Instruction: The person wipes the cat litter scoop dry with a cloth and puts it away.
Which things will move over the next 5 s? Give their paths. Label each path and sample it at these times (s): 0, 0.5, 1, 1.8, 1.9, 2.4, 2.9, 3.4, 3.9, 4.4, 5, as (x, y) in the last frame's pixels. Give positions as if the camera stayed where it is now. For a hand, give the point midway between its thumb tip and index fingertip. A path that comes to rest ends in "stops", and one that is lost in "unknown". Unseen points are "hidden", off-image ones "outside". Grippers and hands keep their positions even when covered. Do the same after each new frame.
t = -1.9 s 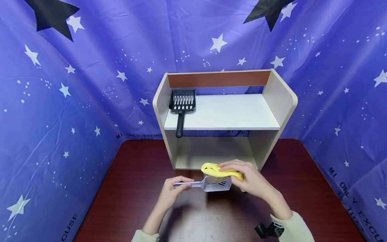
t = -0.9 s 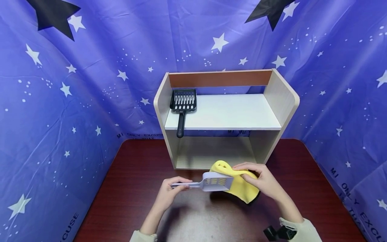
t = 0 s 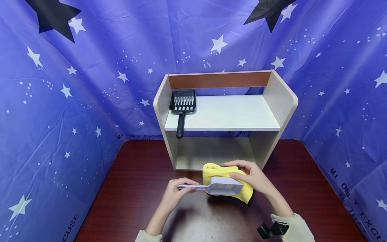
light purple litter scoop: (216, 187) (215, 187) (213, 186) (210, 182) (209, 182) (207, 180) (211, 182) (217, 187) (215, 186) (212, 184) (208, 181)
yellow cloth with black edge: (230, 178) (227, 177) (230, 179) (237, 185) (237, 186) (240, 187) (241, 184) (232, 178) (229, 178) (234, 182) (237, 186)
left hand: (199, 187) (197, 186) (195, 186) (191, 184) (191, 184) (188, 182) (192, 184) (198, 187) (196, 186) (193, 184) (189, 183)
right hand: (231, 172) (228, 176) (231, 176) (238, 177) (239, 177) (245, 178) (244, 172) (234, 172) (232, 173) (235, 174) (241, 176)

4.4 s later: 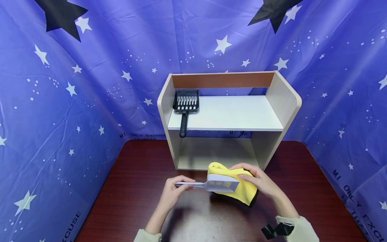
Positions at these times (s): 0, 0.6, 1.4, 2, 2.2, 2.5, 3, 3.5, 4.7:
light purple litter scoop: (215, 184) (210, 180) (206, 171) (205, 165) (205, 165) (206, 166) (206, 167) (206, 166) (203, 164)
yellow cloth with black edge: (236, 182) (240, 186) (241, 186) (235, 177) (235, 174) (234, 171) (233, 170) (230, 169) (221, 182)
left hand: (196, 184) (192, 182) (188, 176) (191, 176) (194, 179) (198, 183) (201, 184) (204, 185) (204, 183)
right hand: (238, 173) (244, 176) (247, 174) (244, 168) (244, 165) (243, 164) (241, 163) (237, 166) (227, 179)

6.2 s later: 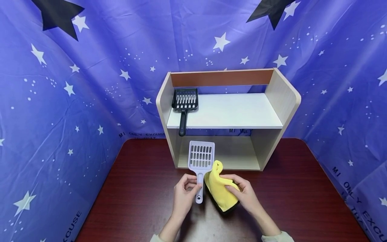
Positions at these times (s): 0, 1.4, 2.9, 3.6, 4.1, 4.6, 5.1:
light purple litter scoop: (201, 164) (207, 170) (206, 168) (205, 166) (204, 164) (204, 161) (203, 155)
yellow cloth with black edge: (221, 189) (227, 182) (221, 198) (224, 197) (226, 196) (232, 196) (238, 195)
left hand: (203, 183) (208, 189) (208, 188) (206, 186) (205, 184) (205, 181) (205, 175)
right hand: (226, 182) (232, 176) (222, 190) (229, 189) (233, 189) (240, 190) (246, 189)

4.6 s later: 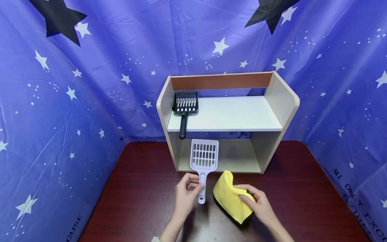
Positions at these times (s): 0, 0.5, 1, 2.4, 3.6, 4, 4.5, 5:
light purple litter scoop: (204, 163) (203, 158) (204, 149) (211, 124) (211, 116) (211, 114) stops
yellow cloth with black edge: (233, 198) (238, 197) (244, 198) (256, 198) (259, 199) (262, 196) (262, 197) (261, 185)
left hand: (205, 183) (205, 178) (205, 168) (212, 137) (216, 132) (217, 130) (216, 131) (210, 150)
right hand: (241, 193) (247, 192) (253, 191) (266, 192) (269, 193) (272, 191) (273, 191) (271, 180)

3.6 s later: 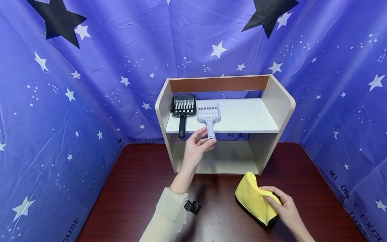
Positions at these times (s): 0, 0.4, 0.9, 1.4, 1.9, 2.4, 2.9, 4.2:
yellow cloth with black edge: (256, 200) (259, 197) (260, 197) (258, 186) (253, 182) (258, 197) (257, 204) hidden
left hand: (214, 133) (215, 131) (214, 133) (208, 151) (200, 160) (197, 166) (198, 167) unknown
right hand: (266, 194) (269, 192) (271, 191) (268, 181) (265, 178) (269, 201) (271, 217) unknown

